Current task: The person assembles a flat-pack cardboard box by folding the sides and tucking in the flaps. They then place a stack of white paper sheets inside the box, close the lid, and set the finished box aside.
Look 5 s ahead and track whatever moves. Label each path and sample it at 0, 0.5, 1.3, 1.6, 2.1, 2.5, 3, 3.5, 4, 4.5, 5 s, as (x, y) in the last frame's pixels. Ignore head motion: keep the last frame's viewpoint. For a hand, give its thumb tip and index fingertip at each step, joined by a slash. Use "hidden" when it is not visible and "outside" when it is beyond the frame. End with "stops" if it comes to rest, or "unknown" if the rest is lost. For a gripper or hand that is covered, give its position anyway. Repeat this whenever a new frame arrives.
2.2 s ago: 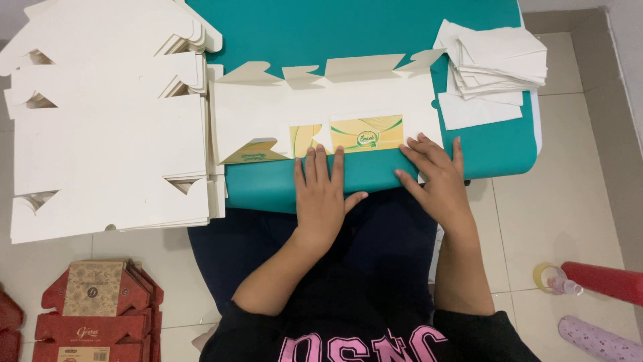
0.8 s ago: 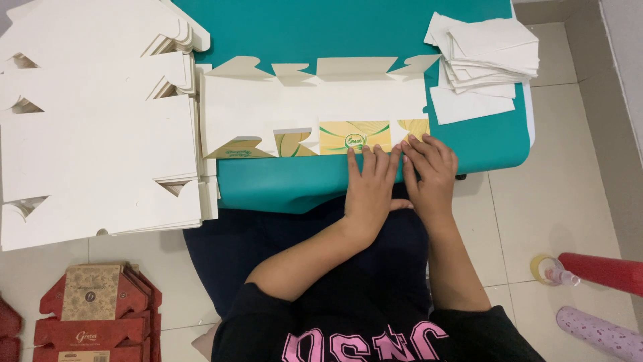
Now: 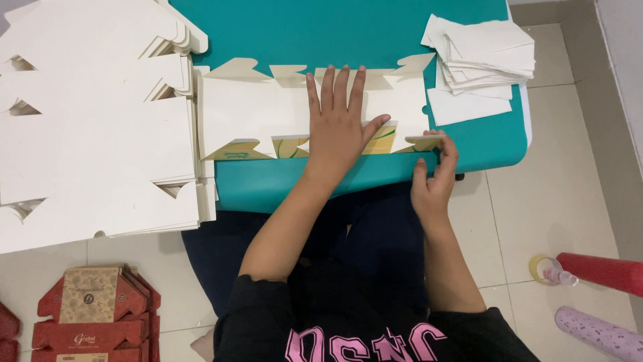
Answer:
yellow and white snack box: (315, 109) (312, 109) (313, 108) (310, 107) (305, 107) (305, 107) (319, 102) (323, 101) (320, 97) (313, 51) outside
left hand: (392, 114)/(362, 69) (379, 128)/(379, 98) (346, 143)/(354, 133) (347, 140)/(353, 131) (309, 163)/(300, 143) (294, 152)/(286, 151) (329, 143)/(332, 140) (339, 142)/(344, 136) (348, 147)/(361, 132) (310, 89)/(310, 104) (317, 13)/outside
right hand: (423, 159)/(441, 133) (390, 148)/(389, 130) (393, 135)/(387, 125) (366, 140)/(363, 135) (360, 138)/(366, 136) (360, 140)/(367, 137) (360, 140)/(366, 137) (360, 141)/(365, 139) (363, 142)/(366, 138) (415, 23)/(402, 10) (348, 44)/(329, 21)

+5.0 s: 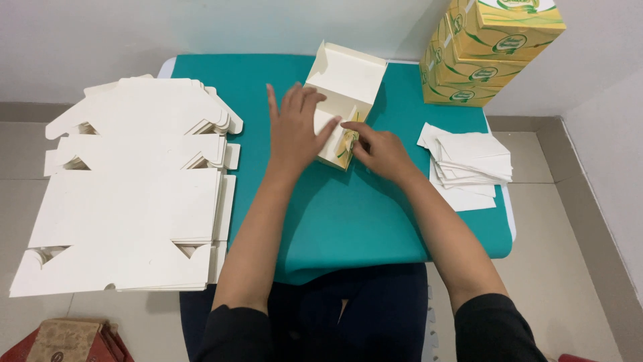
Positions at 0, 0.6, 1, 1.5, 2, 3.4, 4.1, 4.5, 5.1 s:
yellow and white snack box: (342, 106) (340, 102) (345, 106) (352, 109) (352, 110) (350, 111) (348, 139) stops
left hand: (338, 120)/(324, 99) (317, 149)/(320, 137) (331, 149)/(324, 147) (331, 148)/(325, 145) (330, 146)/(324, 147) (337, 142)/(340, 141) (315, 130)/(317, 115) (314, 133)/(316, 121) (322, 131)/(323, 121)
right hand: (359, 142)/(345, 123) (359, 144)/(358, 139) (354, 148)/(355, 140) (358, 136)/(357, 131) (352, 142)/(348, 135) (346, 150)/(347, 138) (379, 139)/(378, 160) (463, 152)/(459, 130) (451, 162)/(455, 148)

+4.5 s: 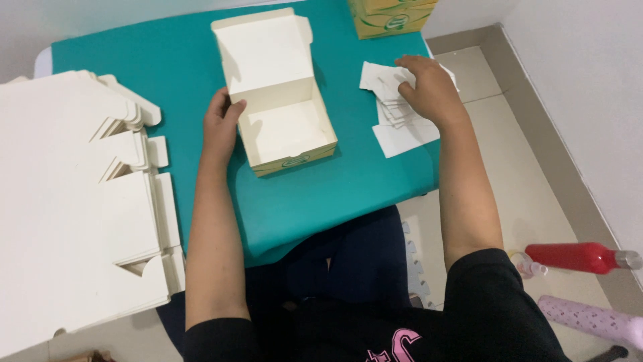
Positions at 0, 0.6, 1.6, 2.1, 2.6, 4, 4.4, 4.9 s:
white paper sheet: (414, 82) (428, 82) (276, 130) (276, 130) (276, 130) (276, 130) (276, 130) hidden
left hand: (242, 102)/(241, 88) (248, 98)/(246, 86) (234, 97)/(235, 83) (212, 90)/(217, 67) (237, 103)/(205, 65) (232, 102)/(209, 67) (234, 103)/(209, 66) (222, 99)/(201, 67)
right hand: (405, 85)/(397, 61) (396, 99)/(397, 83) (316, 47)/(308, 48) (313, 43)/(304, 29) (313, 81)/(308, 40) (314, 91)/(309, 51) (316, 92)/(308, 48) (306, 87)/(298, 52)

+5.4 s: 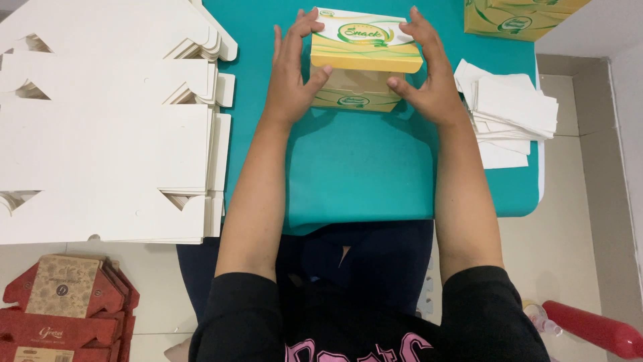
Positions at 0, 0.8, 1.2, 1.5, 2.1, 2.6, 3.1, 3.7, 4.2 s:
yellow and white snack box: (362, 60) (373, 57) (372, 56) (377, 56) (391, 52) hidden outside outside outside
left hand: (332, 66)/(325, 31) (329, 72)/(331, 45) (312, 67)/(306, 15) (313, 78)/(305, 20) (311, 73)/(304, 56) outside outside outside (237, 154)/(223, 114)
right hand: (388, 79)/(401, 28) (393, 82)/(391, 43) (419, 75)/(421, 17) (415, 80)/(425, 17) (401, 90)/(402, 70) outside outside outside (355, 101)/(347, 61)

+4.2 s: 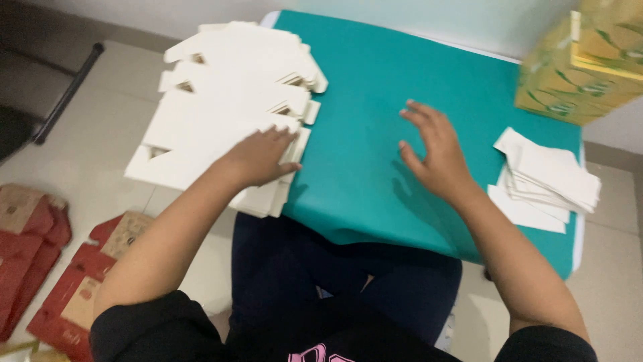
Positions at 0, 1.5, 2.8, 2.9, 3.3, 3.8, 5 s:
flat cardboard box blank: (229, 111) (216, 121) (278, 106) (274, 104) (297, 118) (278, 97) (414, 147)
stack of white box blanks: (231, 119) (231, 119) (231, 119) (231, 119) (211, 139) (213, 137) (240, 124)
left hand: (300, 164)/(296, 134) (140, 189)/(141, 167) (233, 165)/(242, 154) (228, 164)/(235, 153) (180, 131)/(164, 110) (179, 147)/(172, 135) (340, 247)/(347, 230)
right hand: (401, 143)/(401, 114) (261, 217)/(259, 194) (339, 184)/(332, 176) (328, 181)/(316, 171) (379, 174)/(365, 163) (312, 163)/(294, 150) (439, 224)/(434, 220)

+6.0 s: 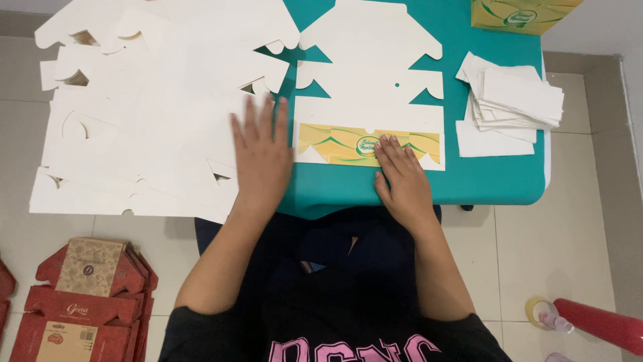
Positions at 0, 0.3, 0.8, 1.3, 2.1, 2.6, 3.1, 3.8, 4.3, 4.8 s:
flat cardboard box blank: (370, 90) (370, 91) (372, 94) (374, 99) (373, 99) (369, 96) (370, 95) (371, 96) (373, 96) (372, 117)
stack of white box blanks: (156, 111) (150, 114) (138, 116) stops
left hand: (289, 151)/(283, 101) (243, 145)/(245, 90) (227, 145)/(213, 91) (385, 209)/(367, 162) (345, 212)/(325, 156) (383, 215)/(388, 156) (353, 205)/(338, 149) (365, 192)/(343, 148) (353, 204)/(365, 189) (374, 215)/(376, 172)
right hand: (377, 171)/(374, 146) (376, 172)/(375, 146) (377, 174)/(375, 148) (377, 185)/(375, 158) (378, 180)/(379, 154) (388, 173)/(392, 148) (373, 188)/(386, 152) (384, 183)/(386, 152) (394, 164)/(393, 147) (398, 101)/(394, 90)

